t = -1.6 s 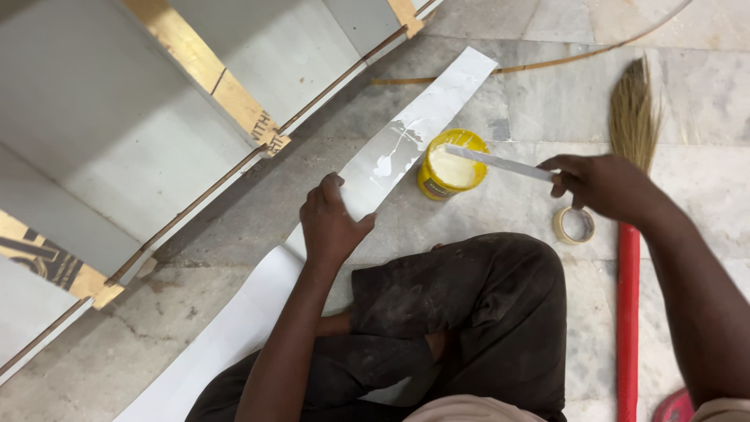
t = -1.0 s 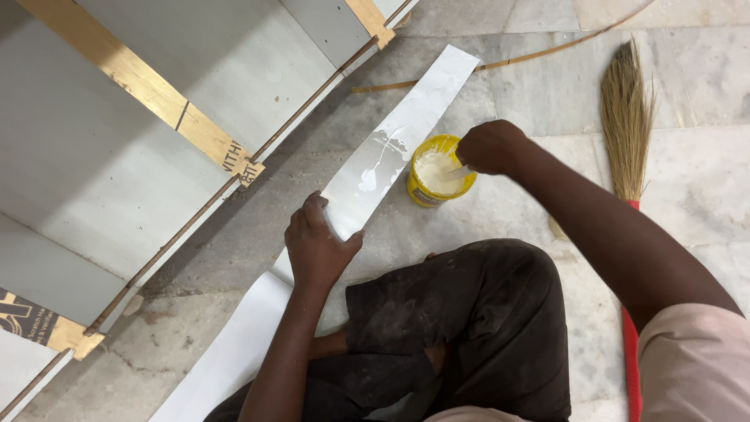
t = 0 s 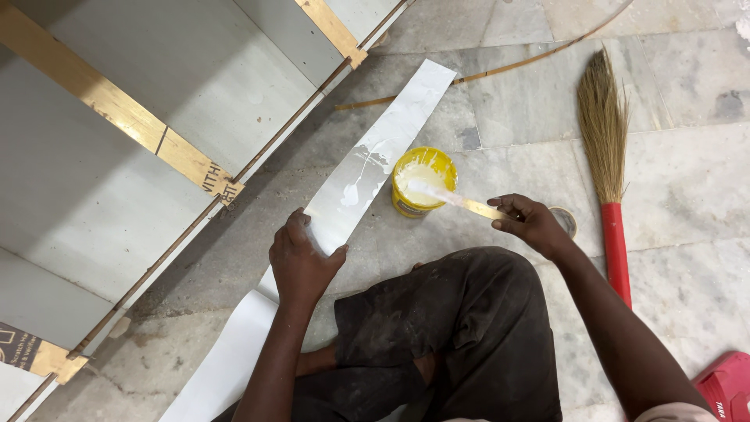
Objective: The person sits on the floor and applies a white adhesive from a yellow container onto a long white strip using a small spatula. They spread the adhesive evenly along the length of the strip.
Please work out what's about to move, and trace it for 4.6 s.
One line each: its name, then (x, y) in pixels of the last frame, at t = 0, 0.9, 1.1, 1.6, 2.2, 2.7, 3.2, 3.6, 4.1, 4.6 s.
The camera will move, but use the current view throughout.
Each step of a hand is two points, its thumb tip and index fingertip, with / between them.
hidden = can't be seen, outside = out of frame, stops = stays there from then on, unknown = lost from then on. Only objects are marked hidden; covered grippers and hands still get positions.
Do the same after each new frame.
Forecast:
long white laminate strip: (330, 225) (331, 227) (329, 225) (327, 228) (324, 228) (308, 238) (290, 258) stops
thin flat spatula: (466, 204) (434, 175) (412, 201) (391, 233) (413, 205) (411, 222) (356, 255) (377, 228) (373, 209) (349, 208)
left hand: (344, 250)/(302, 211) (344, 247)/(302, 211) (344, 247)/(301, 212) (344, 247)/(302, 212) (341, 246)/(299, 212) (323, 255)/(280, 222) (306, 275)/(261, 242) (305, 276)/(259, 242) (303, 277)/(256, 241) (304, 278)/(261, 244)
right hand: (494, 224)/(491, 208) (464, 197)/(470, 183) (436, 221)/(439, 203) (414, 269)/(406, 240) (437, 222)/(429, 196) (429, 236)/(421, 224) (373, 269)/(365, 259) (382, 237)/(378, 226) (384, 226)/(378, 210) (368, 223)/(357, 206)

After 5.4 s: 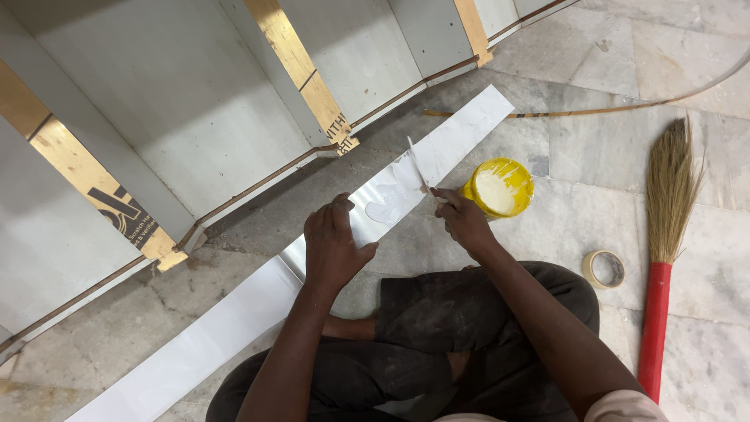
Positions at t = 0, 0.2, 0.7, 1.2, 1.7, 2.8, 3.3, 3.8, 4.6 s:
long white laminate strip: (367, 224) (367, 224) (365, 222) (364, 223) (363, 221) (364, 222) (366, 229) (357, 240) (354, 243)
thin flat spatula: (431, 193) (425, 196) (428, 244) (418, 220) (429, 223) (441, 220) (449, 231) (447, 229) (402, 247)
left hand: (373, 246)/(351, 205) (373, 246)/(350, 205) (374, 243)/(346, 195) (372, 243)/(348, 201) (371, 242)/(347, 198) (373, 243)/(346, 201) (376, 252)/(348, 209) (358, 284)/(336, 216) (358, 274)/(332, 209)
right hand: (441, 210)/(434, 192) (436, 210)/(429, 195) (435, 266)/(431, 248) (433, 242)/(425, 223) (444, 243)/(436, 222) (446, 234)/(441, 219) (455, 242)/(443, 231) (451, 240)/(443, 229) (415, 262)/(405, 241)

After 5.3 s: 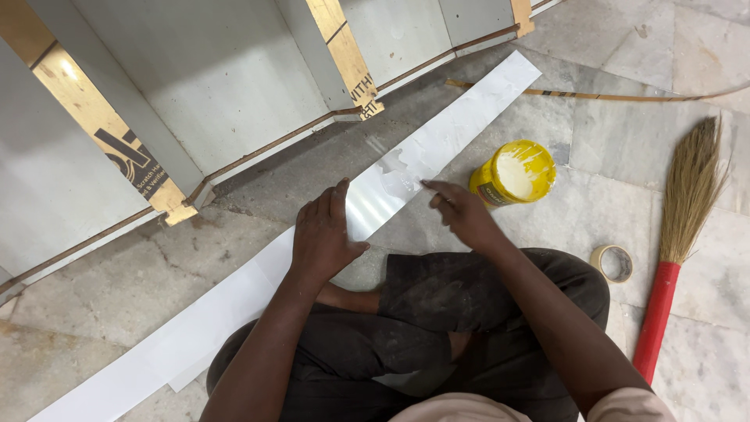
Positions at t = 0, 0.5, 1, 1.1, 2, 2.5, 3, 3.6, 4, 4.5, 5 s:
thin flat spatula: (418, 182) (418, 192) (456, 186) (453, 187) (410, 226) (437, 228) (442, 211) (425, 225) (440, 210) (405, 202) (405, 218)
right hand: (437, 202)/(429, 183) (429, 208)/(422, 191) (463, 207)/(460, 187) (457, 209)/(455, 188) (426, 247)/(418, 227) (436, 245)/(438, 225) (445, 225)/(442, 205) (431, 242)/(426, 219) (451, 230)/(442, 205) (416, 224)/(407, 201) (420, 234)/(410, 212)

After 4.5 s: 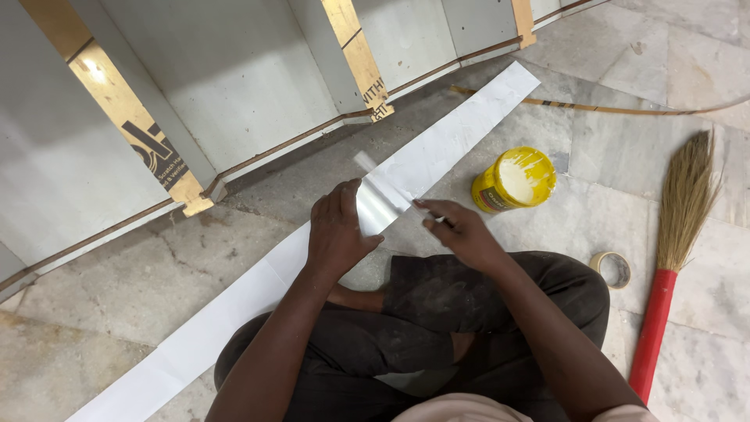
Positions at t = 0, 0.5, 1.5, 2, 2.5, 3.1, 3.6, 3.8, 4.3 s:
thin flat spatula: (415, 202) (414, 218) (442, 234) (435, 250) (469, 191) (449, 211) (421, 205) (413, 207) (446, 213)
right hand: (425, 223)/(417, 202) (428, 233)/(419, 212) (448, 254)/(446, 224) (444, 255)/(430, 247) (472, 212)/(472, 192) (461, 233)/(456, 209) (434, 225)/(423, 202) (427, 227)/(417, 206) (462, 219)/(446, 201)

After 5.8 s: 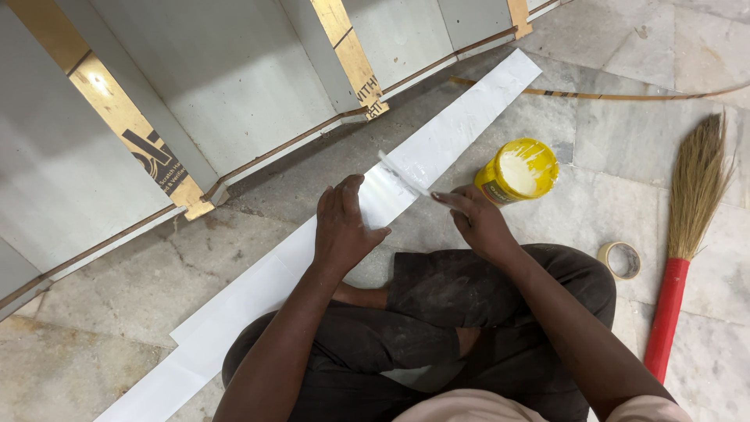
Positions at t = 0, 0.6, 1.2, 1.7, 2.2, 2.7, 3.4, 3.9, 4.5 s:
long white laminate strip: (375, 205) (371, 205) (371, 203) (376, 202) (397, 202) (384, 217) (379, 222) (379, 221) (409, 216)
thin flat spatula: (432, 196) (433, 218) (442, 203) (512, 194) (592, 193) (563, 170) (543, 186) (567, 201) (566, 217)
left hand: (386, 231)/(359, 178) (385, 230)/(355, 176) (386, 230)/(355, 175) (386, 233)/(357, 178) (403, 231)/(378, 180) (388, 264)/(360, 203) (378, 256)/(356, 204) (371, 259)/(355, 202) (409, 245)/(393, 189)
right hand: (453, 214)/(437, 195) (460, 237)/(443, 215) (461, 228)/(447, 204) (519, 223)/(519, 203) (609, 214)/(607, 200) (573, 175)/(571, 173) (544, 185)/(534, 182) (592, 213)/(581, 210) (582, 224)/(565, 223)

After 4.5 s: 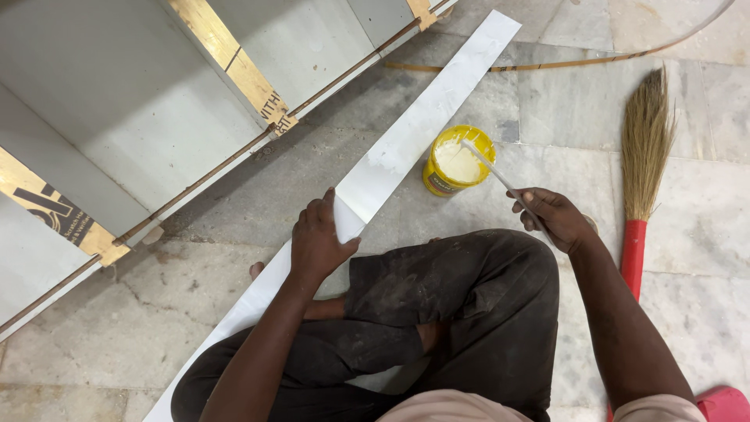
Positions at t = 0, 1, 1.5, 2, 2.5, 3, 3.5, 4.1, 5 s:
thin flat spatula: (511, 191) (454, 185) (426, 196) (416, 196) (488, 172) (487, 159) (505, 180) (516, 175) (506, 177)
left hand: (356, 242)/(328, 190) (361, 229)/(328, 176) (360, 222)/(324, 170) (360, 222)/(322, 171) (361, 223)/(323, 171) stops
right hand: (525, 196)/(512, 197) (461, 197)/(460, 181) (455, 210)/(436, 199) (436, 204)/(424, 189) (507, 186)/(499, 168) (485, 159)/(482, 161) (522, 187)/(517, 182) (526, 186)/(524, 184) (517, 185)/(509, 183)

